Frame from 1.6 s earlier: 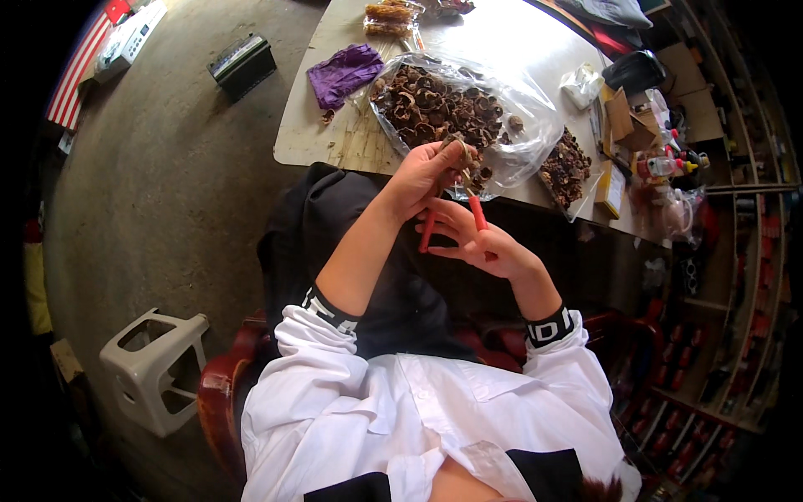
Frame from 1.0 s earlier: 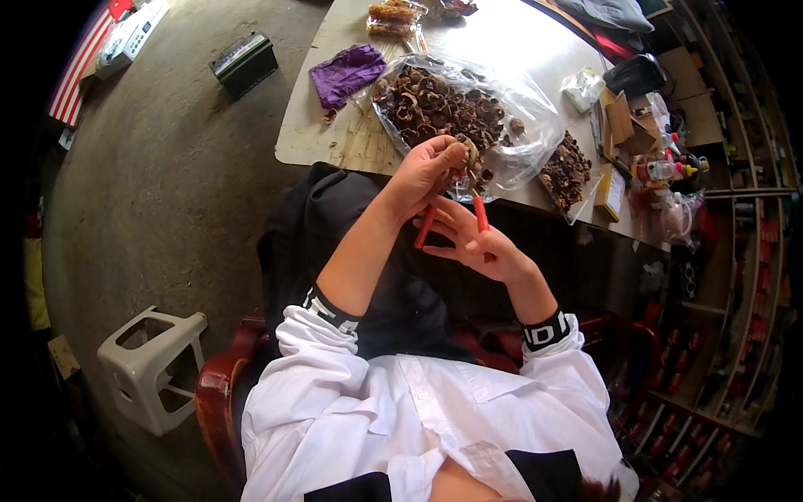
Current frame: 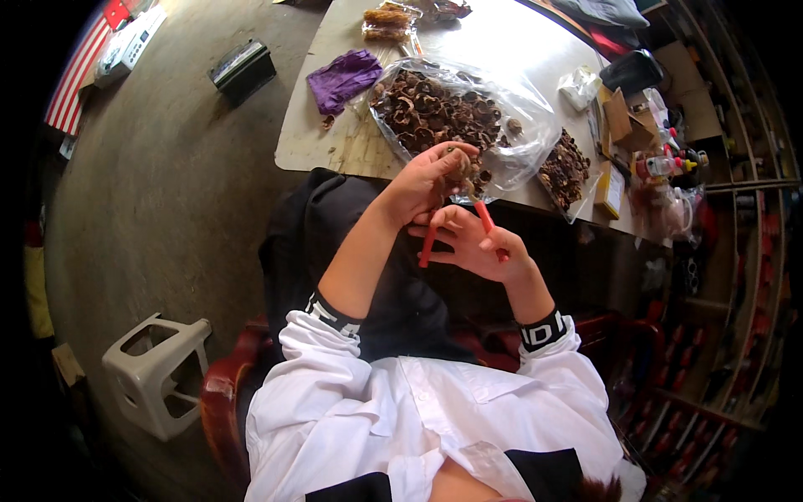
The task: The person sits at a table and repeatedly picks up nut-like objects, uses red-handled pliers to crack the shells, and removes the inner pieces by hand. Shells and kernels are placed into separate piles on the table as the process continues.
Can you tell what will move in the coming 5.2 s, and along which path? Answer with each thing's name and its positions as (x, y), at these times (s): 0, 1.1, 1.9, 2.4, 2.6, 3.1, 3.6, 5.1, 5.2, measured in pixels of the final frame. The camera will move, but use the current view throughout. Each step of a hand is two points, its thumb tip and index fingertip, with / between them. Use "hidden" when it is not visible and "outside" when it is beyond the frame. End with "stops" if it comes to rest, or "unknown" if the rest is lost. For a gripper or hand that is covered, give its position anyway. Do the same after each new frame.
red-handled pliers: (459, 211) (491, 152) stops
walnut: (458, 166) (459, 165) (471, 158) (418, 239) (411, 250) (428, 260) (425, 266) (411, 258) (411, 258)
left hand: (453, 142)/(471, 157) (452, 159)/(455, 145) (459, 171)/(472, 145) (418, 252)/(424, 214) (417, 268)/(418, 226) (425, 263)/(439, 236) (415, 267)/(435, 245) (384, 228)/(428, 227) (383, 228)/(428, 226)
right hand: (485, 246)/(440, 221) (474, 170)/(464, 155) (486, 162)/(476, 151) (428, 248)/(427, 223) (427, 249)/(420, 237) (439, 263)/(438, 254) (436, 274)/(434, 259) (439, 277)/(442, 264) (439, 278)/(443, 264)

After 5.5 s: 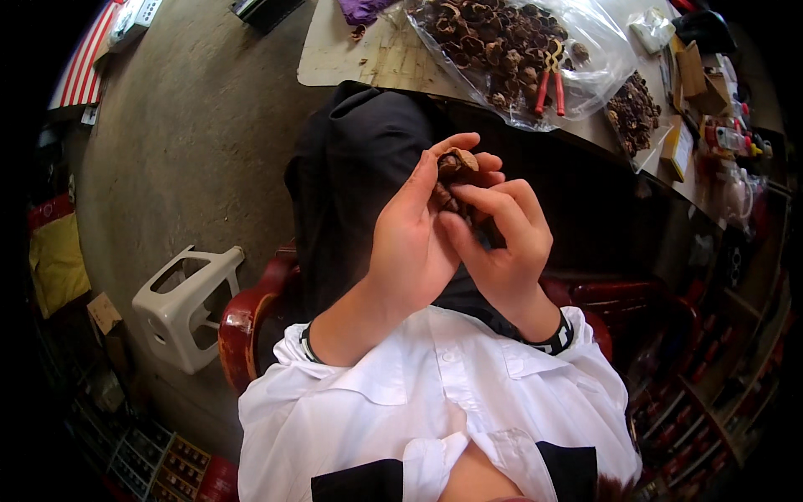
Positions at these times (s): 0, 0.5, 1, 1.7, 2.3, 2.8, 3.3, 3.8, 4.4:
walnut: (454, 179) (462, 189) (449, 178) (482, 172) (481, 123) (482, 123) (465, 106) (502, 137) (506, 162)
left hand: (418, 150)/(472, 141) (416, 160)/(466, 158) (415, 153)/(466, 139) (449, 157)/(489, 149) (461, 113)/(485, 101) (476, 128)/(489, 109) (439, 83)/(478, 94) (491, 105)/(495, 122) (486, 120)/(506, 147)
right hand: (450, 217)/(462, 190) (492, 200)/(474, 186) (540, 192)/(503, 182) (507, 178)/(507, 185) (503, 137)/(509, 132) (491, 140)/(498, 138) (527, 114)/(524, 125) (519, 118)/(531, 124) (521, 156)/(539, 154)

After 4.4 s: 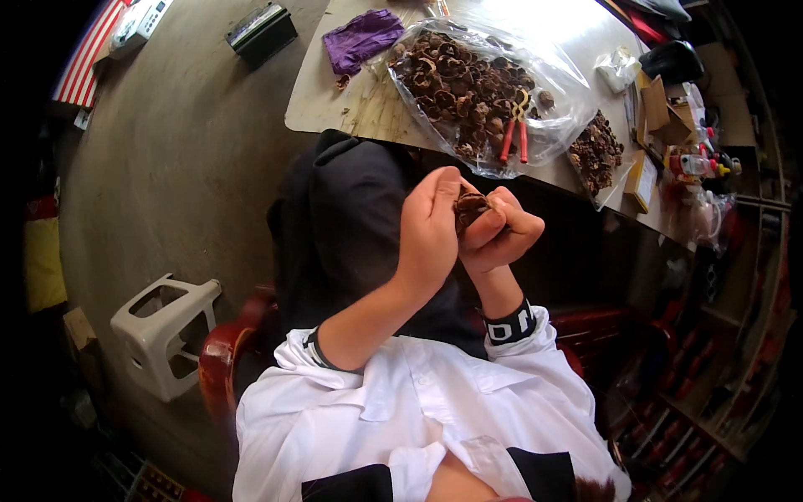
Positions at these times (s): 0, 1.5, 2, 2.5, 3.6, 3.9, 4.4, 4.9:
walnut: (469, 208) (481, 201) (475, 208) (475, 203) (514, 205) (496, 215) (490, 216) (489, 215)
left hand: (452, 171)/(470, 195) (495, 223)/(498, 188) (485, 224)/(497, 194) (467, 201)/(489, 184) (441, 172)/(480, 174) (423, 165)/(471, 180) (472, 204)/(466, 186) (466, 194)/(463, 185)
right hand: (482, 203)/(499, 201) (485, 198)/(483, 192) (481, 211)/(477, 201) (488, 203)/(477, 194) (528, 196)/(507, 182) (516, 191)/(490, 187) (501, 197)/(486, 171) (497, 212)/(489, 161)

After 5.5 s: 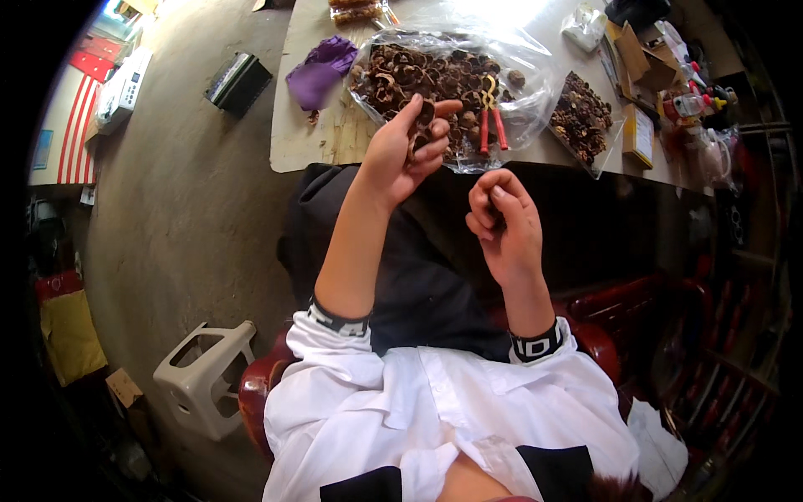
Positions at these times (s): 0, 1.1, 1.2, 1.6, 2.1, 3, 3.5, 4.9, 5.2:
walnut: (497, 216) (447, 205) (444, 204) (455, 219) (444, 242) (442, 242) (432, 216) (415, 250) (419, 249)
left hand: (419, 97)/(458, 108) (439, 215)/(435, 171) (440, 212)/(437, 168) (439, 229)/(458, 191) (422, 251)/(450, 222) (426, 257)/(457, 227) (422, 228)/(431, 194) (400, 236)/(406, 231) (391, 254)/(391, 234)
right hand: (499, 192)/(481, 179) (449, 209)/(452, 198) (448, 208)/(450, 200) (452, 209)/(438, 207) (442, 236)/(432, 234) (440, 240)/(422, 234) (454, 206)/(433, 202) (427, 246)/(420, 236) (433, 246)/(421, 237)

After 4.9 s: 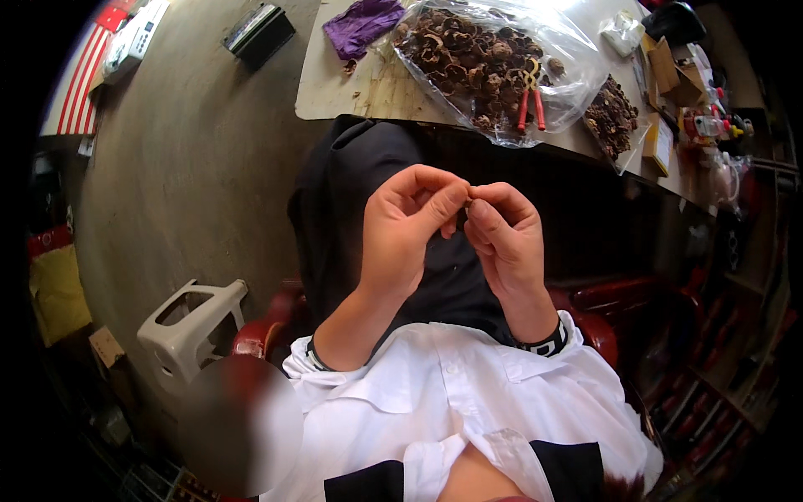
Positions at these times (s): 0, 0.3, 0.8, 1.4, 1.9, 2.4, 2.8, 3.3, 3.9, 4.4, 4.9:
walnut: (467, 208) (470, 209) (468, 229) (469, 224) (468, 222) (510, 235) (482, 226) (476, 221) (449, 221) stops
left hand: (456, 191)/(461, 187) (446, 207)/(447, 187) (460, 240)/(454, 211) (457, 239)/(455, 221) (452, 238)/(452, 223) (460, 242)/(473, 232) (404, 195)/(426, 187) (468, 230)/(464, 210) (430, 218)/(432, 226) (440, 225)/(452, 229) (455, 240)/(451, 225)
right hand: (479, 207)/(472, 195) (485, 207)/(473, 196) (474, 237)/(481, 217) (475, 233)/(477, 215) (471, 232)/(474, 213) (477, 226)/(479, 215) (505, 182)/(465, 172) (503, 183)/(447, 169) (472, 221)/(451, 210) (475, 221)/(460, 220) (471, 232)/(463, 222)

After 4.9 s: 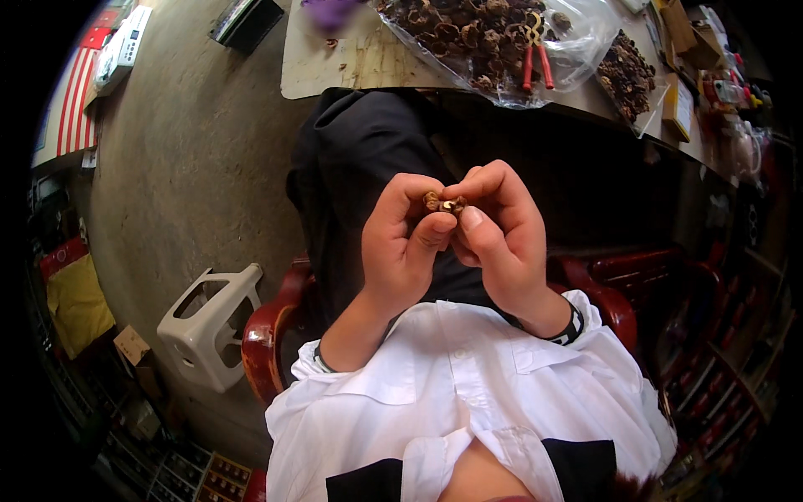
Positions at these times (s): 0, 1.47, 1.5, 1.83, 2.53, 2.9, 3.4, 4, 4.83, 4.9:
walnut: (443, 203) (448, 213) (448, 213) (459, 204) (465, 211) (464, 210) (459, 211) (442, 220) (459, 186) (452, 183)
left hand: (446, 222)/(444, 202) (418, 194)/(445, 212) (419, 196)/(446, 211) (449, 219)/(453, 208) (457, 219)/(457, 217) (436, 215)/(449, 213) (447, 222)/(445, 216) (426, 205)/(441, 214) (444, 196)/(446, 184) (427, 189)/(436, 186)
right hand: (466, 210)/(456, 199) (478, 200)/(460, 203) (479, 200)/(461, 203) (485, 198)/(468, 192) (483, 213)/(474, 202) (481, 211)/(476, 202) (475, 214)/(469, 203) (449, 232)/(451, 208) (505, 169)/(442, 150) (487, 184)/(447, 154)

